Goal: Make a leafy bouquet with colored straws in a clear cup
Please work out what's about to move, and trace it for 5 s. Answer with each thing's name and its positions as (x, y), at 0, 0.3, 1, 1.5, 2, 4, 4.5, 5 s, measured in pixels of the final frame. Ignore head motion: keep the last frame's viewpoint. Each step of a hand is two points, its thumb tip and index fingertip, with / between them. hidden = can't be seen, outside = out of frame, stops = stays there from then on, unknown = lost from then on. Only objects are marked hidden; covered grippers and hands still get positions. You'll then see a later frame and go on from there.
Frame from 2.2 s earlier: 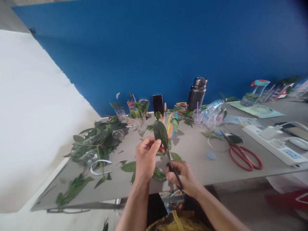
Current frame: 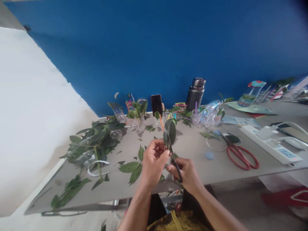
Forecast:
black-handled scissors: (175, 163) (175, 162) (185, 159) (187, 148) (187, 156) stops
dark green oval leaf: (169, 133) (169, 132) (152, 124) (157, 113) (156, 106) (173, 99) (172, 102) (174, 103)
left hand: (170, 152)/(166, 148) (165, 148)/(166, 152) (160, 134)/(156, 139) (160, 125)/(159, 128) (162, 119)/(158, 123) unknown
right hand: (164, 167)/(176, 176) (163, 165)/(178, 174) (180, 166)/(183, 157) (191, 152)/(191, 153) (197, 161)/(193, 155) (174, 104)/(180, 108) (175, 107)/(177, 111) (183, 100)/(183, 105)

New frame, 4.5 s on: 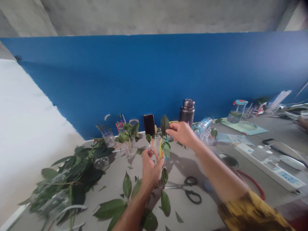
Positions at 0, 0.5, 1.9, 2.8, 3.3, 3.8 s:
black-handled scissors: (184, 188) (184, 188) (205, 206) (197, 221) (198, 220) (198, 214)
green leafy sprig: (124, 205) (124, 205) (124, 205) (124, 205) (114, 190) (127, 181)
right hand: (168, 130)/(170, 134) (176, 123)/(176, 128) (204, 205)/(206, 208) outside/(190, 226) outside/(192, 223) (200, 224)/(194, 222)

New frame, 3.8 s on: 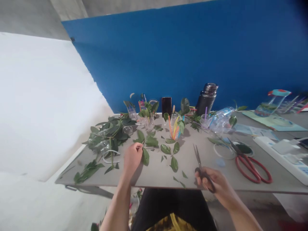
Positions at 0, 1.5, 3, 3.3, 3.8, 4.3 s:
black-handled scissors: (201, 169) (193, 153) (184, 165) (196, 149) (196, 153) (197, 150)
green leafy sprig: (146, 144) (165, 143) (139, 136) stops
dark green leaf with a pale spot: hidden hidden (180, 172) (186, 174) (181, 153) (180, 152)
left hand: (142, 148)/(143, 147) (175, 154)/(172, 157) (177, 163)/(172, 164) (182, 168)/(176, 163) (173, 155)/(167, 153) (182, 159)/(177, 162)
right hand: (200, 176)/(195, 178) (178, 161)/(183, 157) (178, 169)/(182, 164) (184, 156)/(187, 152) (183, 157)/(187, 155) (183, 154)/(187, 153)

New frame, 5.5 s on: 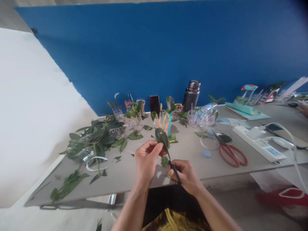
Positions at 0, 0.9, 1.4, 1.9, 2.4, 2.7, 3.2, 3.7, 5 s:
black-handled scissors: (172, 166) (174, 167) (174, 166) (171, 151) (169, 139) (168, 134) (169, 135) (163, 132) (160, 135)
dark green leaf with a pale spot: (162, 139) (162, 139) (165, 139) (163, 131) (161, 117) (159, 115) (160, 114) (154, 114) (153, 114)
left hand: (163, 144)/(161, 147) (160, 142)/(159, 146) (163, 144)/(162, 149) (163, 137)/(162, 140) (163, 128)/(161, 125) (157, 119)/(157, 118) (157, 111)/(156, 113) (152, 110)/(149, 113) (150, 111)/(149, 114)
right hand: (164, 170)/(173, 177) (170, 174)/(174, 178) (166, 174)/(176, 178) unknown

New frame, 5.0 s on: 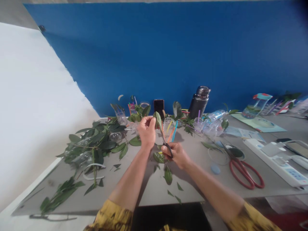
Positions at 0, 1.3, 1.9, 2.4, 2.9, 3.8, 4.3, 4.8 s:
black-handled scissors: (166, 145) (169, 144) (171, 142) (171, 142) (172, 141) (180, 137) (179, 139) (171, 144)
dark green leaf with a pale spot: (158, 121) hidden (165, 120) (166, 119) (166, 119) (170, 124) (164, 126) (156, 121)
right hand: (160, 147)/(166, 156) (162, 145)/(171, 155) (163, 142)/(172, 152) (163, 142)/(172, 151) (165, 141)/(174, 150) (172, 139)/(173, 140) (172, 140)/(172, 141) (170, 146)/(166, 153)

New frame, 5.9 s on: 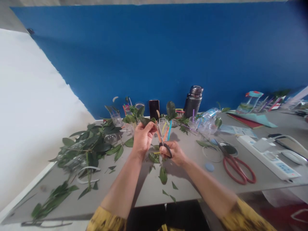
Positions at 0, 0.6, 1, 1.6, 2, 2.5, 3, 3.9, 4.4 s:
black-handled scissors: (163, 144) (165, 144) (177, 147) (185, 164) (180, 161) stops
dark green leaf with a pale spot: (145, 121) (142, 119) (150, 111) (154, 118) (153, 112) (151, 110) (150, 113) (154, 115) (151, 124)
left hand: (155, 122)/(151, 123) (152, 120)/(149, 122) (156, 117)/(154, 117) (159, 122)/(158, 124) (157, 117)/(156, 118) (154, 115)/(153, 115) (154, 117)/(152, 122) (157, 120)/(155, 122) (155, 129)/(152, 130)
right hand: (158, 148)/(163, 157) (157, 150)/(163, 153) (171, 152)/(175, 150) (194, 170)/(189, 164) (188, 164)/(186, 161) (175, 141)/(176, 131) (161, 140)/(165, 127) (159, 140)/(161, 132) (175, 144)/(173, 143)

